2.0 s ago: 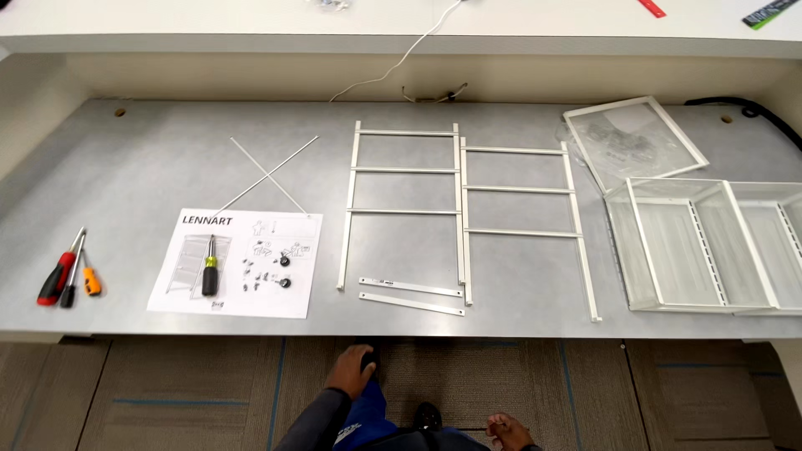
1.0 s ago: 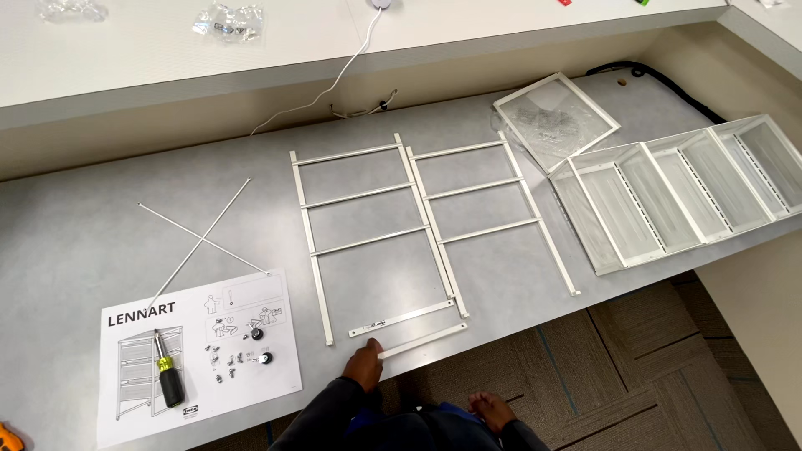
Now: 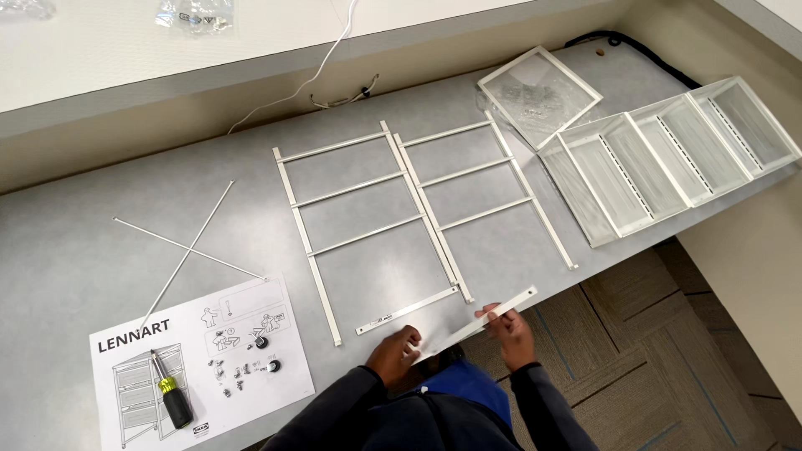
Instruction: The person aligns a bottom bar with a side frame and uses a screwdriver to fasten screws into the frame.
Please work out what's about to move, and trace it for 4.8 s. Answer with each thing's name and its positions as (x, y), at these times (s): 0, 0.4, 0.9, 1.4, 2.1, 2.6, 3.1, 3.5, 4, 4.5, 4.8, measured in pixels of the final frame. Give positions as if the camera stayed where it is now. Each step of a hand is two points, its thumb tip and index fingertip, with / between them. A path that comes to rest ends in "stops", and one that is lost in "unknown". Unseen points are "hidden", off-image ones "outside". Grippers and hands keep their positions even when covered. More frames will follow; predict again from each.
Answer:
short white metal bar: (475, 327) (505, 290) (507, 286) (501, 284) (492, 295) (507, 296) (507, 296) (495, 297) hidden hidden hidden
short white metal bar: (407, 311) (413, 305) (415, 312) (414, 313) (415, 313) (483, 263) (649, 244) (634, 250) (619, 259) stops
left hand: (417, 353)/(418, 344) (380, 332)/(389, 316) (374, 346)/(380, 326) (377, 358)/(383, 338) (385, 360)/(393, 343) (465, 319)/(464, 311) (562, 288)/(562, 282) (532, 282)/(527, 286) (524, 278)/(522, 292) (522, 273)/(522, 289) (515, 271)/(517, 288)
right hand: (490, 313)/(485, 310) (513, 285)/(499, 284) (507, 282)/(493, 289) (500, 280)/(489, 293) (486, 295)/(479, 297) (542, 277)/(522, 260) (641, 245)/(630, 248) (630, 244)/(617, 250) (614, 250)/(602, 257) stops

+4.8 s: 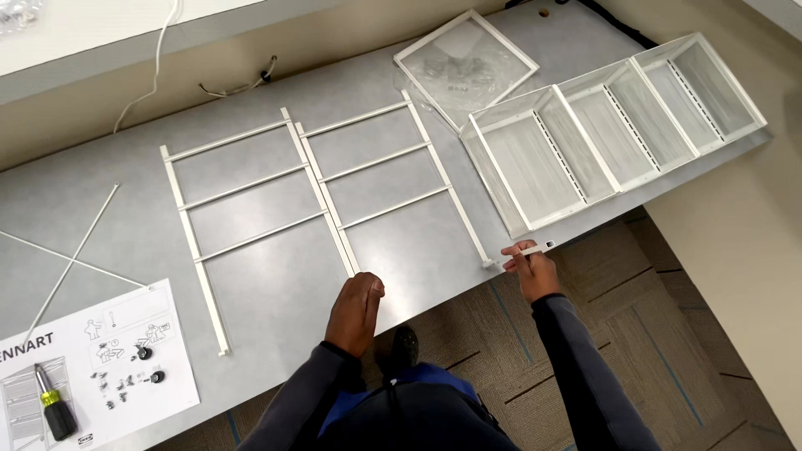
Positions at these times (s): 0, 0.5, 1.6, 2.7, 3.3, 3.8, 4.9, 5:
left hand: (374, 279)/(381, 296) (376, 283)/(384, 299) (372, 283)/(380, 299) (350, 323)/(354, 303) (294, 378)/(287, 376) (258, 368)/(249, 368) (127, 399)/(114, 400) (130, 399)/(118, 398)
right hand: (515, 246)/(509, 253) (522, 249)/(516, 256) (514, 244)/(508, 249) (464, 308)/(469, 299) (431, 348)/(427, 340) (441, 359)/(438, 360) (415, 377)/(417, 376) (416, 375)/(416, 375)

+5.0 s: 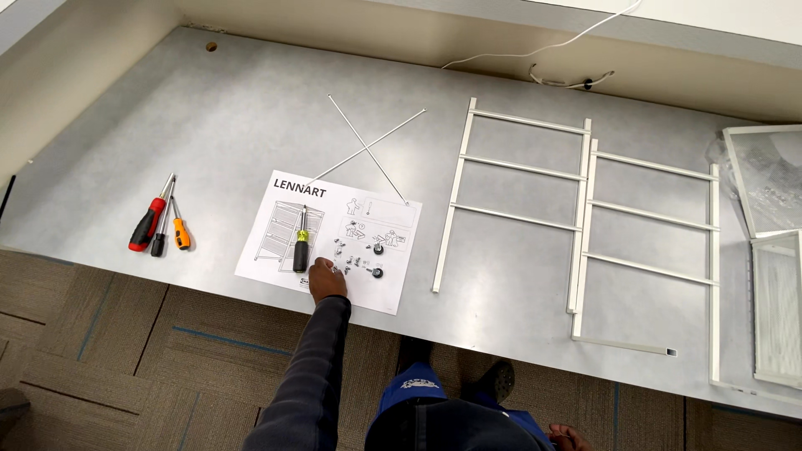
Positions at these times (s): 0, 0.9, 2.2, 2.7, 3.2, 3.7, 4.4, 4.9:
black and yellow-green screwdriver: (302, 241) (302, 241) (309, 232) (485, 345) (591, 441) (618, 449) (616, 420) (612, 427)
small metal screw: (335, 269) (462, 310) hidden hidden hidden hidden hidden hidden
left hand: (337, 271)/(332, 265) (461, 310)/(457, 299) (315, 237)/(304, 237) (482, 319)/(490, 351) (602, 426)/(595, 417) (627, 431)/(624, 429) (598, 383)/(600, 383) (558, 339)/(555, 341)
right hand: (553, 425)/(548, 424) (471, 315)/(464, 308) (504, 363)/(502, 365) (524, 369)/(523, 370) (578, 412)/(576, 410) (612, 421)/(605, 416) (609, 431)/(599, 405) (597, 433)/(595, 420)

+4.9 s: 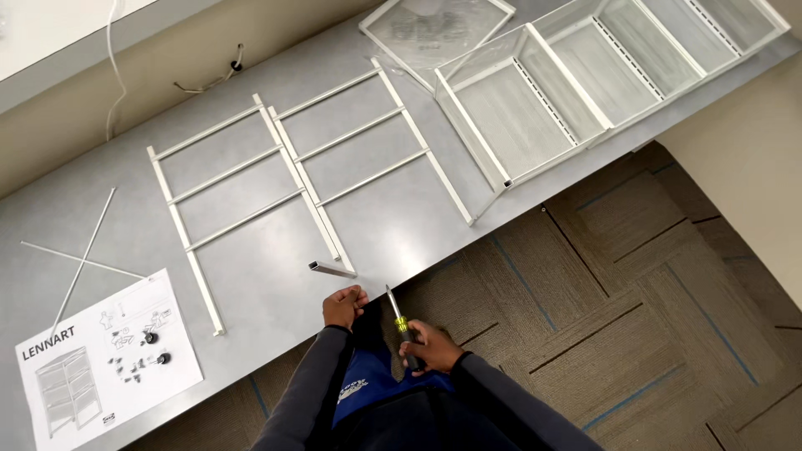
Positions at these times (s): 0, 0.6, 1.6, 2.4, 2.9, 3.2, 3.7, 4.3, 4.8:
black and yellow-green screwdriver: (403, 330) (384, 315) (379, 307) (378, 307) (380, 308) (379, 308) stops
right hand: (399, 342)/(403, 330) (380, 332)/(390, 314) (377, 325)/(386, 310) (377, 323)/(387, 311) (378, 325)/(387, 311) (377, 325)/(387, 310) (373, 325)/(384, 311) (372, 320)/(382, 319) (377, 314)/(377, 324)

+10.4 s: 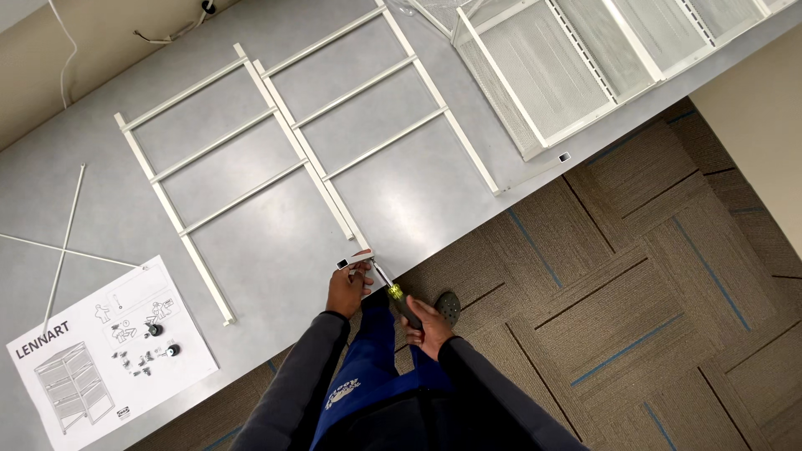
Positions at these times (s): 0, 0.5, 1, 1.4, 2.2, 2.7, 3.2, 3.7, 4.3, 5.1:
black and yellow-green screwdriver: (399, 297) (399, 300) (398, 301) (398, 302) (401, 297) (396, 299) (399, 300) (410, 300) (424, 316) (395, 345)
left hand: (359, 270)/(370, 266) (360, 273)/(368, 261) (360, 274)/(369, 264) (363, 276)/(370, 267) (365, 273)/(367, 256) (369, 271)/(372, 265) (371, 272)/(373, 271) (358, 295)/(351, 273) (294, 387)/(295, 373) (170, 357)/(160, 358)
right hand: (405, 297)/(399, 312) (406, 298)/(400, 315) (402, 299)/(396, 316) (408, 296)/(393, 314) (400, 302)/(405, 302) (401, 298)/(395, 313) (408, 292)/(394, 316) (408, 305)/(415, 300) (426, 318)/(424, 317) (395, 345)/(403, 357)

